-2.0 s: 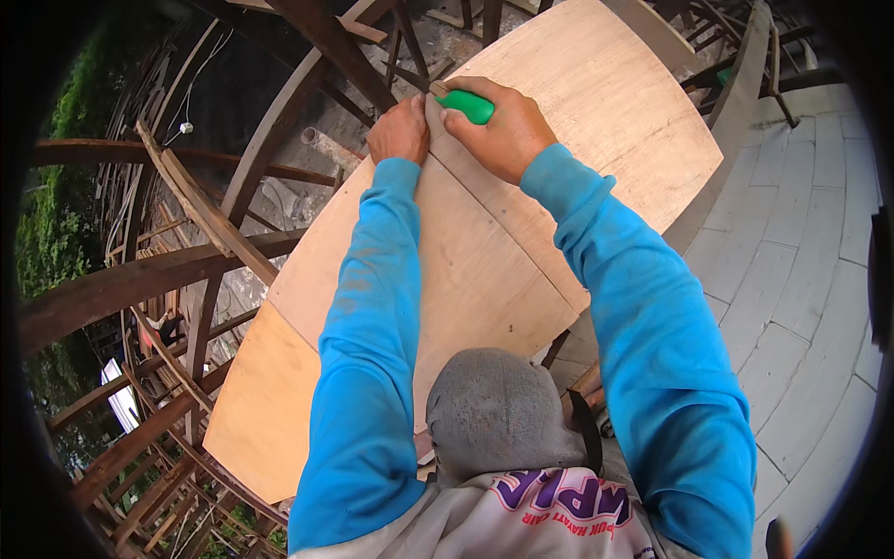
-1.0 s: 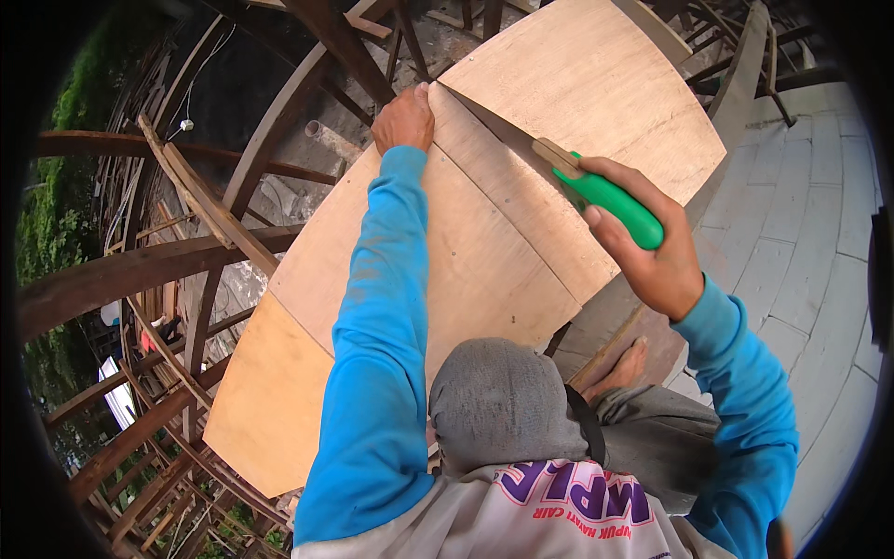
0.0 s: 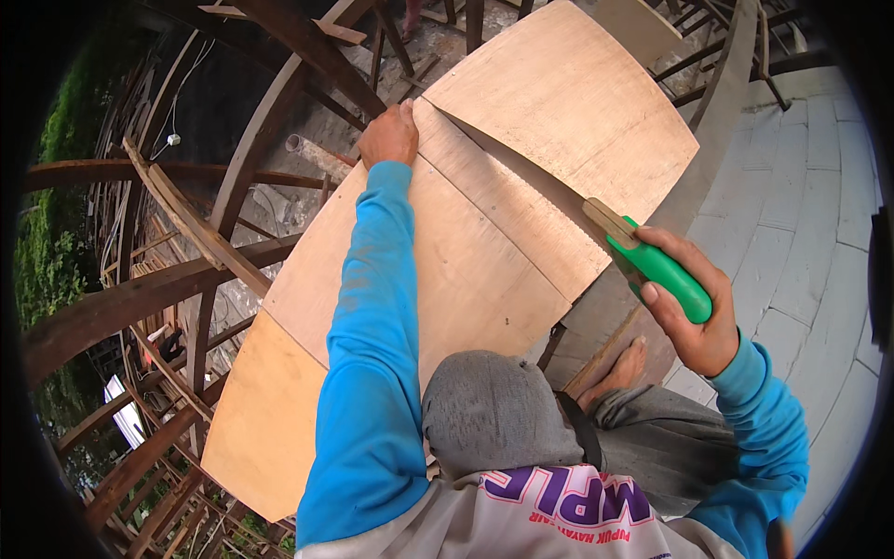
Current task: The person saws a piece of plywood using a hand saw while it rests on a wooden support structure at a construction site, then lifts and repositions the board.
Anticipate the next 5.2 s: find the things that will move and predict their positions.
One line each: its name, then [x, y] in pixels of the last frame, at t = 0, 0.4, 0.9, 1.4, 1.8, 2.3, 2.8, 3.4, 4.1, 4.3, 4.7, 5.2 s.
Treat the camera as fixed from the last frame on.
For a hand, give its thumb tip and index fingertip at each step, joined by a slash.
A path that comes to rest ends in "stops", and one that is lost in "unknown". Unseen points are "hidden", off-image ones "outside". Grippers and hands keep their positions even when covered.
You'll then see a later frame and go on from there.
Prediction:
hand saw with green handle: [576, 207] [442, 109] [424, 85] [431, 85] [537, 191] [547, 198] [478, 143] [481, 142] [548, 208] [595, 201] [396, 116] [557, 201]
left hand: [399, 106]/[390, 123] [398, 104]/[390, 121] [416, 97]/[408, 111] [415, 99]/[407, 116] [401, 106]/[393, 123] [401, 107]/[395, 124] [404, 106]/[398, 122] [405, 106]/[398, 121] [399, 108]/[393, 121] [420, 99]/[413, 111] [397, 108]/[391, 121] [403, 110]/[396, 122]
right hand: [617, 265]/[609, 211] [474, 150]/[472, 118] [446, 110]/[451, 85] [454, 115]/[459, 89] [594, 237]/[588, 188] [594, 243]/[586, 191] [525, 180]/[521, 143] [526, 176]/[524, 142] [610, 257]/[603, 206] [465, 109]/[468, 87] [601, 256]/[596, 203] [611, 254]/[604, 205]

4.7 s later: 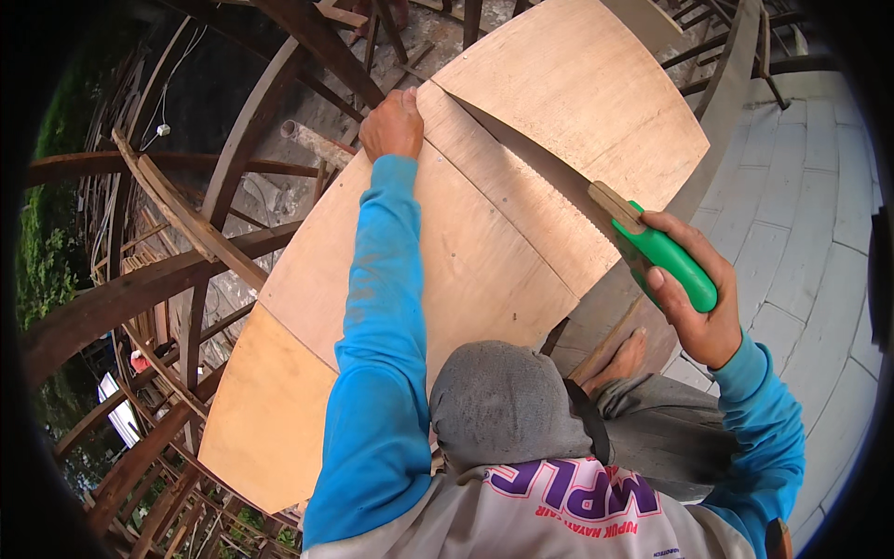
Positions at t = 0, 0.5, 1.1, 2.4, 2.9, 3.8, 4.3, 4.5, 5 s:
hand saw with green handle: [426, 92] [589, 192] [600, 216] [524, 128] [599, 225] [498, 100] [486, 75] [527, 150] [475, 90]
left hand: [413, 88]/[404, 102] [419, 91]/[410, 103] [421, 88]/[412, 99] [424, 85]/[417, 94] [416, 91]/[408, 98] [435, 86]/[428, 93] [431, 87]/[425, 93] [415, 94]/[409, 100] [423, 87]/[419, 91]
right hand: [633, 250]/[628, 196] [642, 248]/[635, 198] [663, 290]/[660, 234] [569, 167]/[563, 127] [643, 281]/[639, 226] [540, 151]/[540, 116] [506, 114]/[508, 87] [577, 204]/[572, 160] [507, 130]/[506, 99]

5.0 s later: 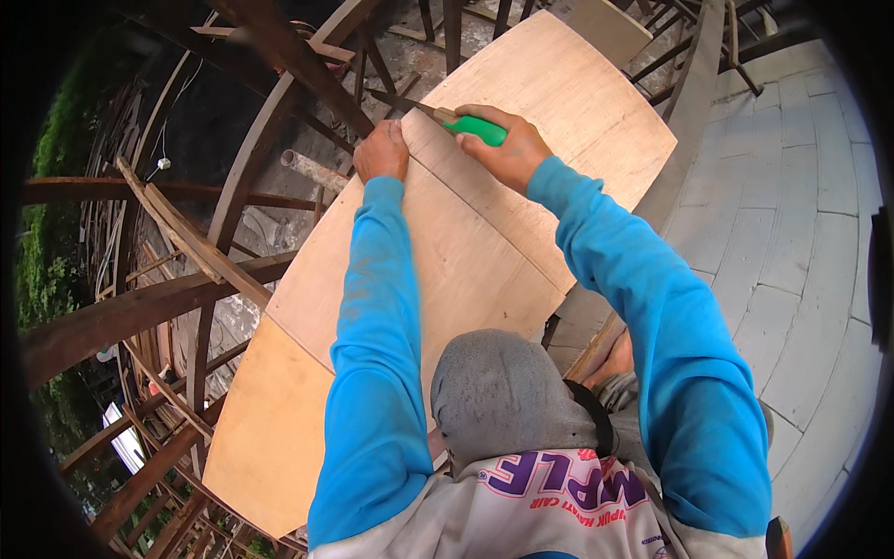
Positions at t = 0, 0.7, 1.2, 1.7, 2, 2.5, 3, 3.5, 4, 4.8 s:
hand saw with green handle: [439, 116] [497, 175] [458, 142] [431, 112] [560, 206] [446, 122] [450, 120] [510, 158] [492, 143] [554, 199]
left hand: [395, 118]/[391, 123] [391, 128]/[387, 133] [392, 127]/[389, 132] [400, 126]/[398, 131] [398, 125]/[394, 128] [395, 129]/[389, 127] [429, 176]/[405, 154] [443, 248]/[419, 217] [443, 301]/[410, 273] [456, 300]/[421, 271]
right hand: [469, 149]/[468, 121] [544, 210]/[538, 172] [500, 171]/[495, 142] [467, 134]/[466, 111] [606, 241]/[597, 200] [468, 167]/[471, 126] [466, 167]/[465, 119] [543, 225]/[538, 166] [538, 196]/[537, 160] [630, 252]/[623, 211]

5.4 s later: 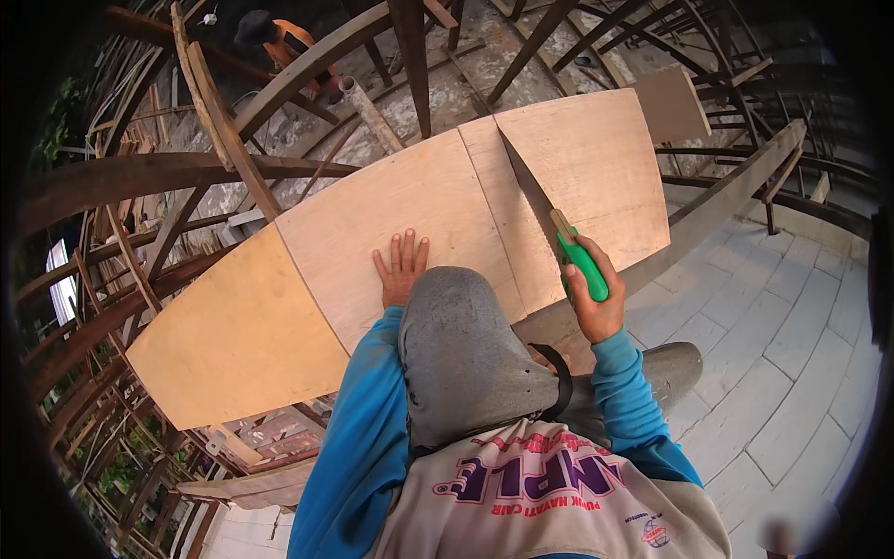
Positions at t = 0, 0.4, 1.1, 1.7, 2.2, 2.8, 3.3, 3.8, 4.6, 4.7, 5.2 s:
hand saw with green handle: [549, 219] [508, 131] [502, 137] [510, 136] [511, 136] [516, 137] [515, 127] [525, 141] [617, 145] [666, 155] [680, 269]
left hand: [442, 273]/[422, 238] [443, 270]/[425, 235] [434, 250]/[409, 221] [393, 227]/[345, 202] [389, 205]/[354, 184] [469, 111]/[453, 117] [483, 108]/[473, 117] [486, 107]/[477, 111] [478, 94]/[471, 102] [476, 91]/[469, 103] [483, 91]/[464, 99]
right hand: [569, 260]/[580, 230] [531, 166]/[539, 147] [535, 153]/[541, 139] [527, 166]/[537, 148] [523, 167]/[534, 148] [526, 168]/[539, 148] [520, 148]/[534, 132] [529, 180]/[545, 154] [626, 217]/[663, 181] [687, 231]/[719, 197] [687, 349]/[703, 335]

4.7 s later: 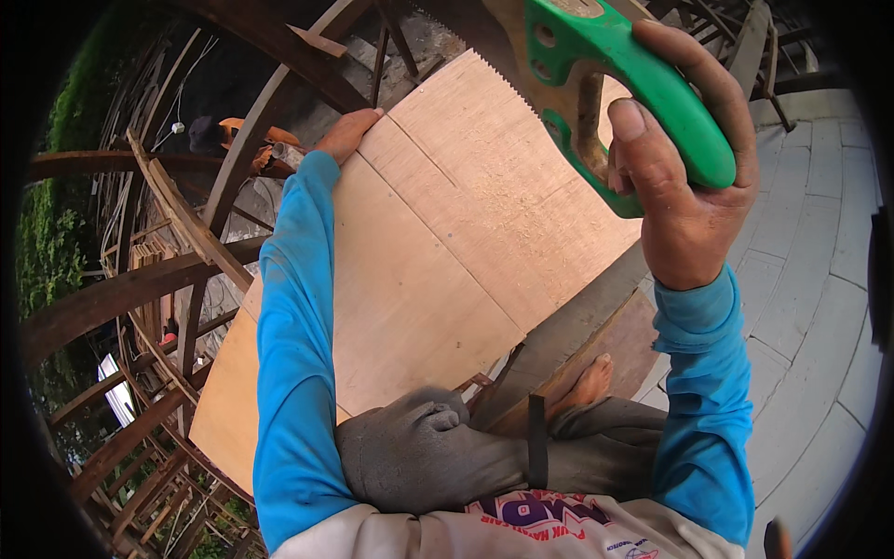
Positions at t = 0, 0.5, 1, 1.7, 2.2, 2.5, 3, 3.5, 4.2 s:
hand saw with green handle: [545, 42] [699, 208] [693, 212] [728, 229] [690, 239] [686, 266] [648, 298] [654, 288] [684, 259]
left hand: [382, 105]/[387, 120] [383, 102]/[376, 119] [375, 92]/[381, 115] [517, 338]/[545, 293] [513, 335]/[554, 297] [510, 329]/[553, 297] [511, 328]/[554, 299] [498, 373]/[498, 364] [395, 377]/[400, 357]
right hand: [628, 132]/[654, 47] [737, 310]/[752, 283] [725, 300]/[738, 275] [721, 284]/[743, 266] [656, 274]/[679, 251] [645, 314]/[670, 289] [608, 372]/[608, 339] [619, 348]/[618, 331] [679, 187]/[642, 173]

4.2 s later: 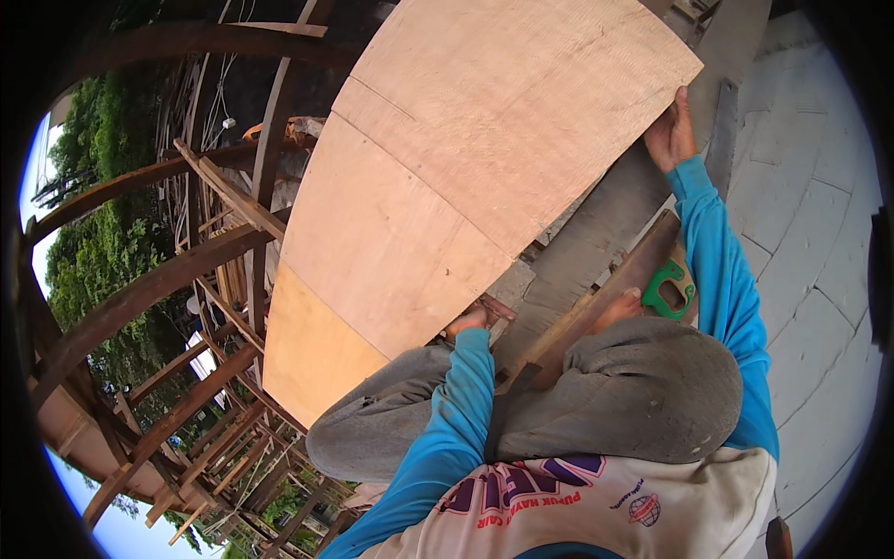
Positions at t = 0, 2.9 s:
large framed plywood board: [412, 210] [182, 231]
left hand: [432, 313]/[440, 294] [250, 352]/[183, 369]

